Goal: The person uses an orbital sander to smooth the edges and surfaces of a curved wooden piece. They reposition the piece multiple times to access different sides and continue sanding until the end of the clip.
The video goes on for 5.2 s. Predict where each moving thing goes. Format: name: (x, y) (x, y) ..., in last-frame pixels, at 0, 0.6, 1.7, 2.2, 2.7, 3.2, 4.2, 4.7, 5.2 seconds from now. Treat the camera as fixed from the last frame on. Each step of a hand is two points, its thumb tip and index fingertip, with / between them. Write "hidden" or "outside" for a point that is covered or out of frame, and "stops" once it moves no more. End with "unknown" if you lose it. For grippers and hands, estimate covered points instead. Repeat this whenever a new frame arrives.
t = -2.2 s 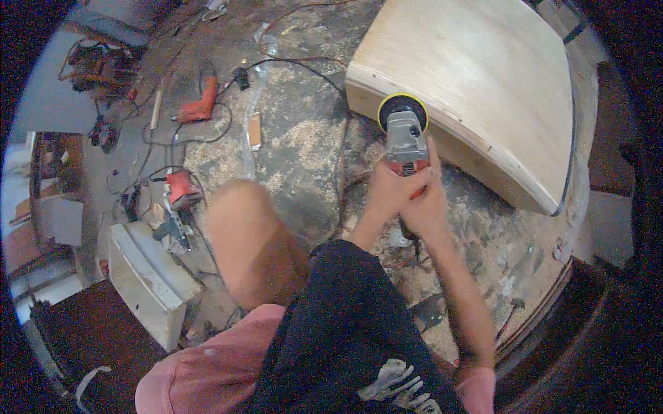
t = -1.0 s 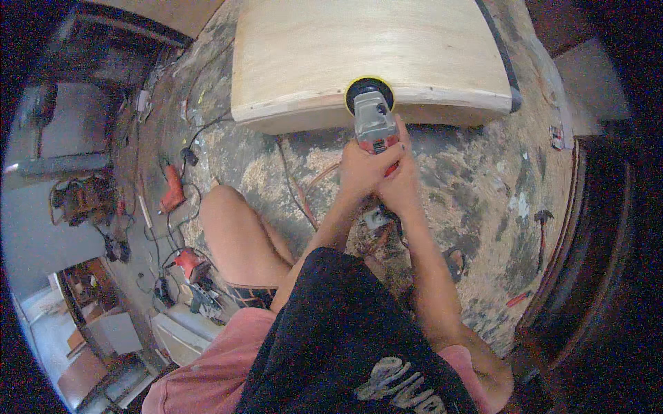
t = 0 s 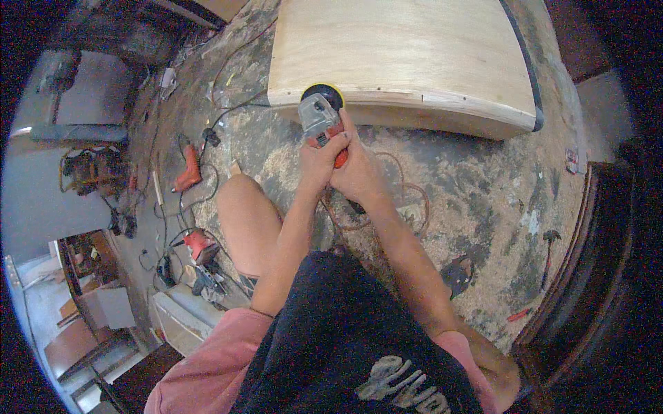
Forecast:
red and grey sander with yellow-rimmed disc: (327, 135) (502, 148) (321, 121) (351, 120) (387, 122) (534, 160) (486, 146) (498, 153) (508, 159)
left hand: (349, 134)/(342, 133) (509, 165)/(487, 162) (342, 121)/(337, 133) (370, 127)/(360, 139) (408, 128)/(395, 131) (538, 172)/(518, 168) (505, 163)/(489, 156) (509, 168)/(495, 156) (515, 172)/(498, 152)
right hand: (327, 161)/(352, 110) (484, 165)/(500, 156) (314, 152)/(347, 111) (337, 148)/(375, 107) (384, 151)/(414, 117) (512, 172)/(535, 161) (473, 169)/(500, 148) (481, 170)/(512, 150) (489, 169)/(514, 150)

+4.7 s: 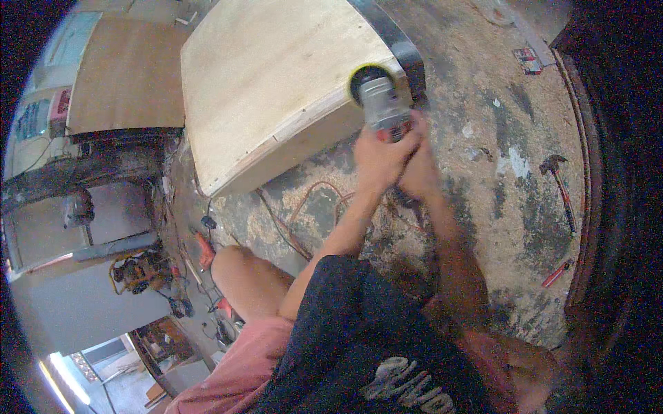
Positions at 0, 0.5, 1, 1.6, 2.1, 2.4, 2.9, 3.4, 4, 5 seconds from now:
red and grey sander with yellow-rimmed disc: (392, 126) (409, 122) (362, 141) (365, 134) (399, 106) (389, 106) (389, 104) (321, 179) (458, 271) (322, 169)
left hand: (411, 133)/(393, 130) (422, 132)/(397, 123) (395, 137)/(377, 137) (389, 136)/(377, 132) (415, 117)/(400, 125) (410, 114)/(394, 126) (408, 114)/(391, 127) (320, 197)/(313, 175) (169, 356)/(201, 372) (326, 178)/(341, 166)
right hand: (380, 156)/(409, 110) (386, 151)/(414, 107) (369, 166)/(389, 116) (362, 163)/(385, 117) (375, 140)/(405, 98) (374, 139)/(406, 96) (373, 133)/(397, 98) (313, 196)/(341, 159) (438, 279)/(446, 266) (311, 200)/(336, 137)

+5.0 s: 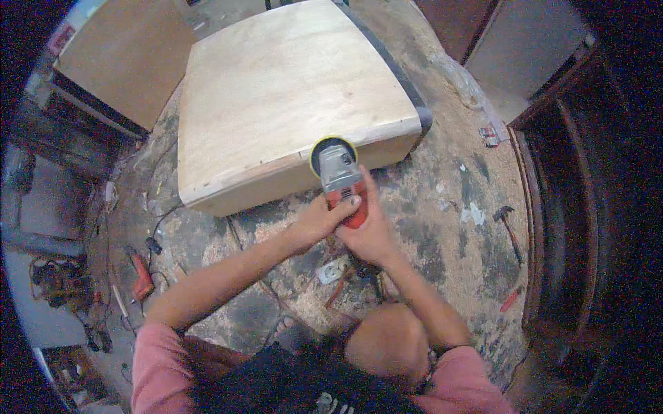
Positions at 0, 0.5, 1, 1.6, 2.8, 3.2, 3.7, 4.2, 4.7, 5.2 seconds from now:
red and grey sander with yellow-rimmed disc: (346, 194) (367, 172) (445, 147) (384, 184) (358, 190) (401, 183) (342, 207) (397, 194) (320, 210) (387, 188)
left hand: (356, 199)/(357, 196) (381, 171)/(381, 175) (460, 148)/(451, 159) (399, 194)/(389, 187) (375, 199)/(367, 190) (414, 196)/(399, 180) (358, 212)/(350, 205) (407, 205)/(393, 189) (338, 214)/(329, 199) (402, 198)/(392, 186)
right hand: (331, 221)/(364, 167) (360, 200)/(388, 153) (430, 163)/(456, 140) (376, 209)/(403, 163) (353, 211)/(379, 167) (388, 205)/(409, 169) (337, 227)/(358, 182) (378, 215)/(410, 177) (326, 231)/(340, 184) (375, 209)/(404, 170)

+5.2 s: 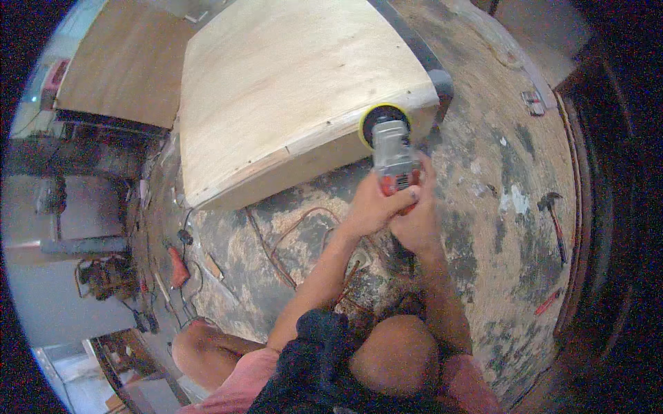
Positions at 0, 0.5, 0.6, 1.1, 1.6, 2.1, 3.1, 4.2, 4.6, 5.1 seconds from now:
red and grey sander with yellow-rimmed disc: (399, 178) (340, 206) (334, 202) (442, 171) (336, 188) (341, 183) (342, 190) (358, 188) (267, 224) (294, 232)
left hand: (416, 192)/(407, 173) (358, 208)/(353, 192) (352, 207)/(347, 191) (450, 185)/(434, 162) (354, 197)/(351, 181) (362, 188)/(360, 179) (364, 198)/(357, 179) (366, 208)/(361, 185) (274, 230)/(277, 213) (297, 248)/(303, 223)
right hand: (384, 203)/(421, 154) (343, 227)/(363, 172) (334, 224)/(356, 169) (420, 194)/(452, 151) (336, 213)/(359, 162) (342, 212)/(363, 156) (347, 214)/(368, 160) (344, 215)/(365, 178) (267, 247)/(272, 189) (285, 255)/(310, 198)

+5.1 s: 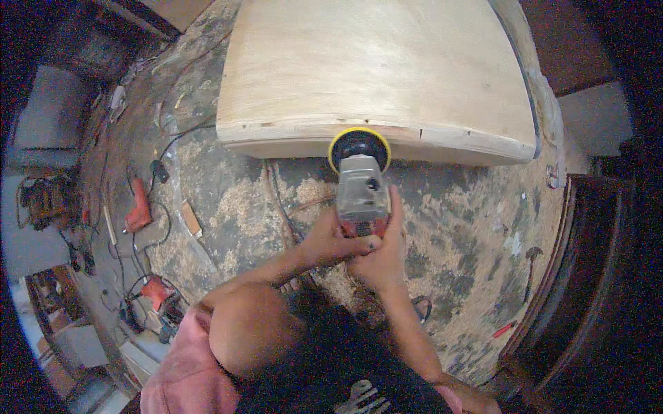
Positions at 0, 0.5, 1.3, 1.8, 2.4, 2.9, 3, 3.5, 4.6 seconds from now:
red and grey sander with yellow-rimmed disc: (365, 220) (472, 217) (270, 198) (431, 203) (419, 205) (265, 182) (321, 177) (322, 187) (402, 177)
left hand: (376, 243)/(374, 212) (469, 240)/(454, 214) (285, 209)/(284, 191) (445, 222)/(436, 193) (430, 229)/(419, 197) (282, 193)/(287, 172) (342, 196)/(343, 183) (341, 200)/(344, 185) (411, 203)/(400, 199)
right hand: (343, 243)/(395, 188) (438, 234)/(483, 214) (267, 225)/(296, 157) (408, 221)/(459, 179) (394, 230)/(443, 182) (262, 216)/(294, 153) (309, 213)/(352, 154) (311, 218)/(353, 162) (374, 205)/(409, 169)

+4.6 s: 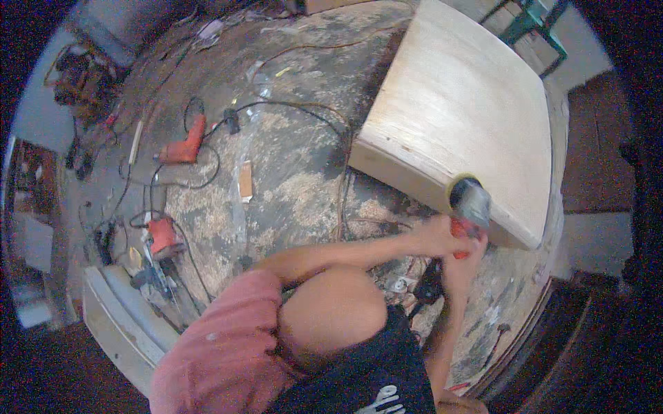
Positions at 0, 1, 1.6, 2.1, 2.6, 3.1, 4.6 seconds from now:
red and grey sander with yellow-rimmed disc: (465, 227) (514, 319) (503, 276) (477, 286) (499, 315) (459, 335) (377, 216)
left hand: (471, 244)/(455, 241) (390, 148)/(372, 120) (363, 168)/(356, 137) (372, 158)/(365, 127) (388, 168)/(413, 140) (442, 211)/(477, 199) (391, 235)/(384, 210)
right hand: (440, 238)/(467, 224) (513, 326)/(499, 314) (498, 283)/(490, 277) (461, 292)/(470, 284) (485, 334)/(514, 310) (431, 341)/(455, 342) (355, 227)/(407, 194)

